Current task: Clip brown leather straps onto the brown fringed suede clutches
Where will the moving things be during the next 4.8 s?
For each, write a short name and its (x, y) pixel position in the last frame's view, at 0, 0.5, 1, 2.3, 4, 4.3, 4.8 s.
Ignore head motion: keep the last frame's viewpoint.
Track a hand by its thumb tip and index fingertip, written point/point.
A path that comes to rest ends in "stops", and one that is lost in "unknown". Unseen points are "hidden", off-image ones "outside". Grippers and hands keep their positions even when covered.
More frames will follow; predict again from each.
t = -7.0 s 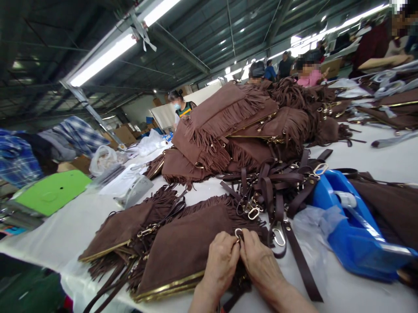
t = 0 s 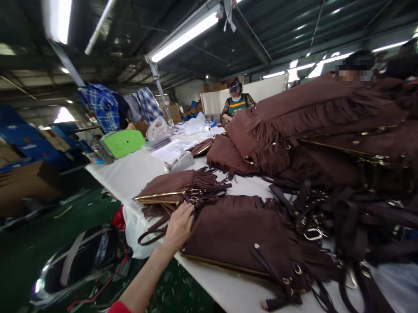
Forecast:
brown fringed suede clutch: (245, 237) (237, 235) (236, 239) (241, 239) stops
brown leather strap with clasp: hidden (360, 294) outside hidden outside outside outside
left hand: (191, 215)/(194, 206) (253, 272)/(258, 269) (289, 278)/(289, 268) unknown

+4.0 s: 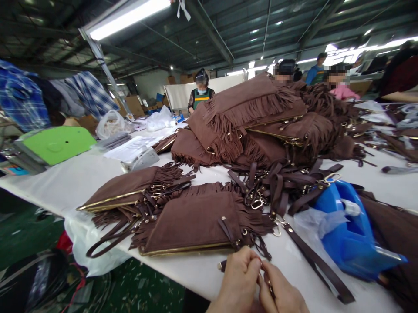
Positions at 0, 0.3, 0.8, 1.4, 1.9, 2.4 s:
brown leather strap with clasp: (266, 283) (262, 279) (268, 258) (244, 224) (240, 226) (245, 226)
left hand: (255, 260)/(260, 271) (253, 255)/(259, 268) (240, 243)/(236, 236) (235, 221)/(233, 224) stops
right hand: (265, 276)/(256, 262) (264, 274)/(255, 265) (266, 258)/(261, 258) (244, 220)/(242, 220) (242, 222)/(240, 224) (244, 221)/(244, 225)

